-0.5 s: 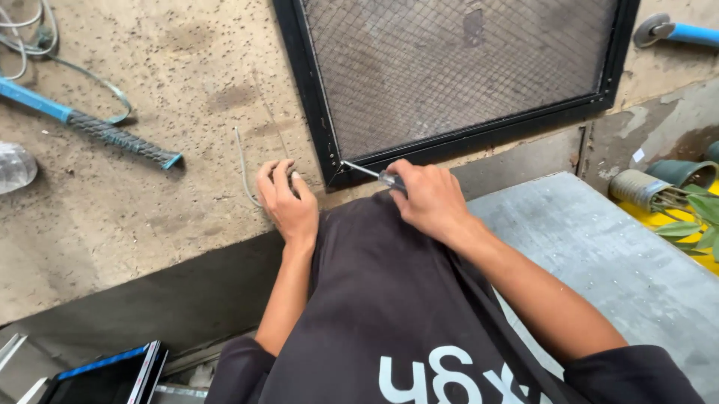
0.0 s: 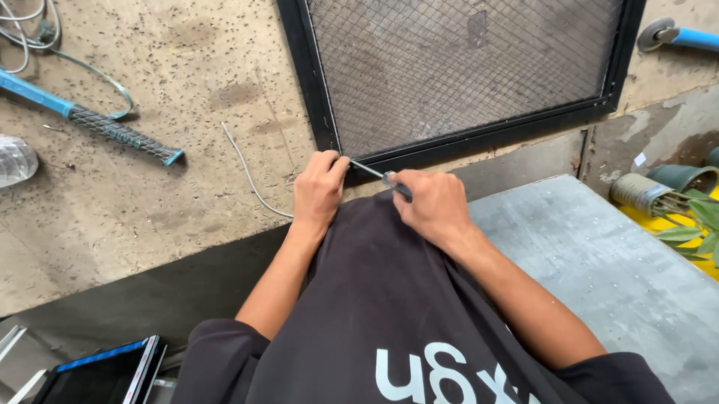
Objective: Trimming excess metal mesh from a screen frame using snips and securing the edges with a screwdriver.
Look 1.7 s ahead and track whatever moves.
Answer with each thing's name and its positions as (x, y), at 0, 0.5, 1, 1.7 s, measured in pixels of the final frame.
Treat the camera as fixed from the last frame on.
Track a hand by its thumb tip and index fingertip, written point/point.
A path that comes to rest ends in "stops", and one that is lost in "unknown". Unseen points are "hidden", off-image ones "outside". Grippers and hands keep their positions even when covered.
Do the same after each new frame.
screwdriver with clear and black handle: (388, 180) (393, 174) (397, 175) (354, 173)
left hand: (341, 162)/(341, 163) (346, 156)/(341, 161) (298, 158)/(295, 161) (336, 170)/(315, 155)
right hand: (397, 192)/(396, 181) (397, 184)/(396, 169) (405, 186)/(405, 180) (352, 184)/(352, 189)

